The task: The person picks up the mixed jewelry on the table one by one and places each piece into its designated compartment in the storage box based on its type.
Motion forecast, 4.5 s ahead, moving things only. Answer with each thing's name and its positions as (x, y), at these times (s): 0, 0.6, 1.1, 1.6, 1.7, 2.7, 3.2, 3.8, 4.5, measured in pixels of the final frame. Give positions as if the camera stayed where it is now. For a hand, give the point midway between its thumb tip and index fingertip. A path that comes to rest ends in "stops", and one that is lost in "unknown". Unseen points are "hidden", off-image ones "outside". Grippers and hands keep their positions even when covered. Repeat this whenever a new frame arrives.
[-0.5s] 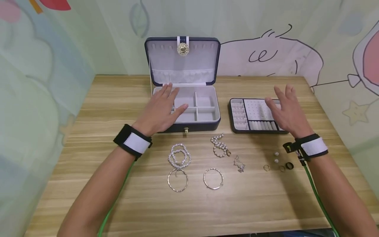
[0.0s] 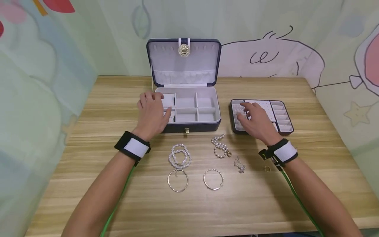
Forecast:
open navy jewelry box: (185, 91) (185, 91) (185, 90) (181, 91) (179, 92) (158, 95) (154, 95) stops
left hand: (160, 102) (146, 106) (149, 115) (144, 118) (142, 118) (123, 121) (120, 115) (212, 114) (229, 130)
right hand: (231, 108) (211, 109) (208, 111) (204, 113) (202, 114) (183, 115) (188, 113) (264, 110) (279, 121)

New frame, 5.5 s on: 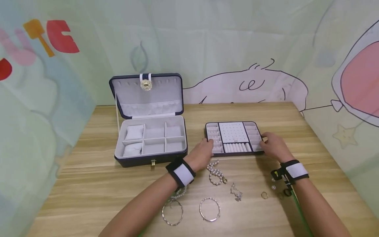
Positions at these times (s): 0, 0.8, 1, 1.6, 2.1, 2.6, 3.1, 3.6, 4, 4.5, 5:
pearl stud earring: (272, 179) (272, 179) (267, 169) (253, 139) (246, 134) (244, 135) (242, 137) stops
right hand: (254, 139) (259, 173) (257, 172) (245, 140) (240, 134) (238, 135) (235, 137) (240, 138) (251, 161) (263, 185) (261, 184)

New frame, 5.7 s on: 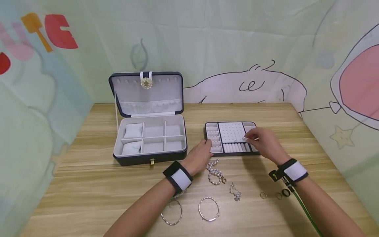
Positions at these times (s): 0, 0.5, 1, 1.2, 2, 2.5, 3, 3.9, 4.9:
thick black ring: (286, 192) (286, 192) (286, 192) (286, 192) (286, 192) (286, 192) (283, 189) (249, 146) (245, 146)
right hand: (239, 139) (232, 136) (232, 137) (232, 138) (257, 162) (273, 188) (272, 188) (241, 144) (238, 147)

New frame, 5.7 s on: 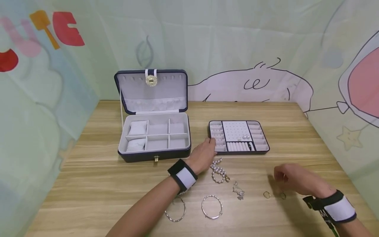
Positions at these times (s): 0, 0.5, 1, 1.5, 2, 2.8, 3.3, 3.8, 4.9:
thin silver ring: (282, 196) (276, 182) (271, 169) (265, 157) (253, 144) (245, 143) (244, 144) stops
right hand: (269, 184) (275, 194) (269, 183) (257, 157) (247, 144) (239, 142) (237, 144) (238, 146) (255, 191)

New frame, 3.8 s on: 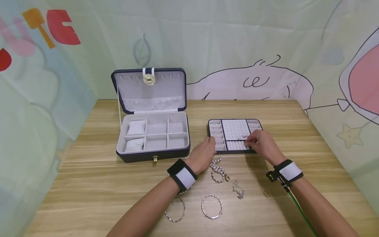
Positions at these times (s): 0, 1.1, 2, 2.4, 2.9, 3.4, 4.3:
thin gold ring: (267, 194) (264, 193) (253, 158) (246, 142) (242, 143) (241, 144) (277, 147)
right hand: (238, 145) (255, 190) (244, 156) (238, 143) (234, 142) (234, 144) (256, 135)

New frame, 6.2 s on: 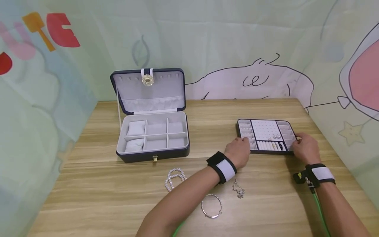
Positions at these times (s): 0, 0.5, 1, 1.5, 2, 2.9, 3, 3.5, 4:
open navy jewelry box: (151, 116) (151, 116) (151, 116) (151, 116) (151, 116) (157, 115) (162, 114) (181, 113) (196, 112)
left hand: (237, 146) (241, 145) (227, 138) (152, 118) (111, 127) (122, 139) (125, 138) (145, 136) (161, 136)
right hand: (288, 139) (291, 139) (270, 130) (207, 132) (178, 145) (184, 147) (187, 147) (205, 147) (220, 145)

